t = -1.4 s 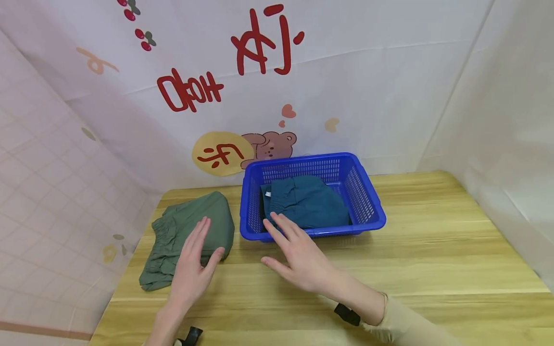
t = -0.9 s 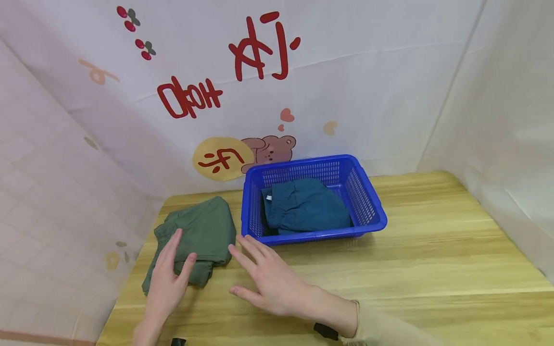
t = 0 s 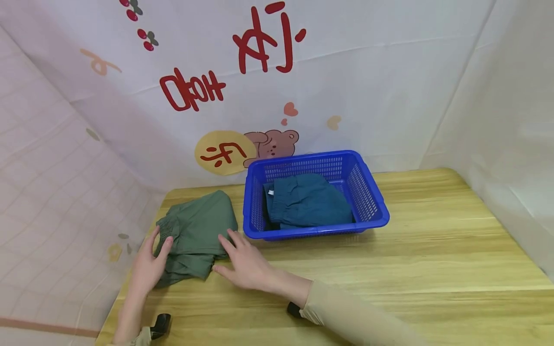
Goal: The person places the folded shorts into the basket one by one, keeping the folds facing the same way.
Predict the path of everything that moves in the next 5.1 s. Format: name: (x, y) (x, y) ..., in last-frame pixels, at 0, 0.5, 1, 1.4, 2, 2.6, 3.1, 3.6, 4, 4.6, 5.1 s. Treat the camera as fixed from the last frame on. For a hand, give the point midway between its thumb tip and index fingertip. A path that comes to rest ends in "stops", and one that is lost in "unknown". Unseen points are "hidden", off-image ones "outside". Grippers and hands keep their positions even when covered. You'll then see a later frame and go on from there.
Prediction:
folded olive green shorts: (194, 235) (193, 236) (194, 237) (199, 245) (204, 257) (212, 277) (228, 287) (252, 291) (281, 290) (312, 285) (318, 283)
left hand: (162, 234) (162, 230) (166, 236) (169, 243) (170, 248) (181, 268) (197, 278) (220, 279) (248, 277) (275, 267) (285, 262)
right hand: (216, 251) (218, 234) (220, 236) (231, 231) (234, 246) (239, 266) (256, 280) (279, 283) (307, 277) (338, 272) (341, 264)

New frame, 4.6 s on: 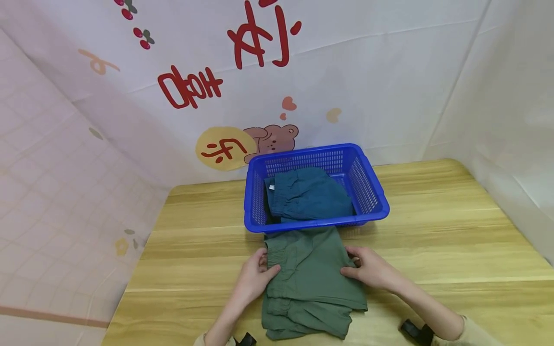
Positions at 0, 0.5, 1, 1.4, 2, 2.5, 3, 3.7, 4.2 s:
folded olive green shorts: (312, 278) (317, 276) (318, 277) (322, 277) (325, 266) (326, 242) (319, 199) (305, 158) (305, 161)
left hand: (276, 260) (286, 256) (286, 259) (284, 265) (278, 262) (276, 240) (268, 196) (260, 155) (262, 153)
right hand: (338, 265) (341, 258) (340, 260) (345, 261) (355, 256) (361, 228) (354, 183) (338, 140) (333, 144)

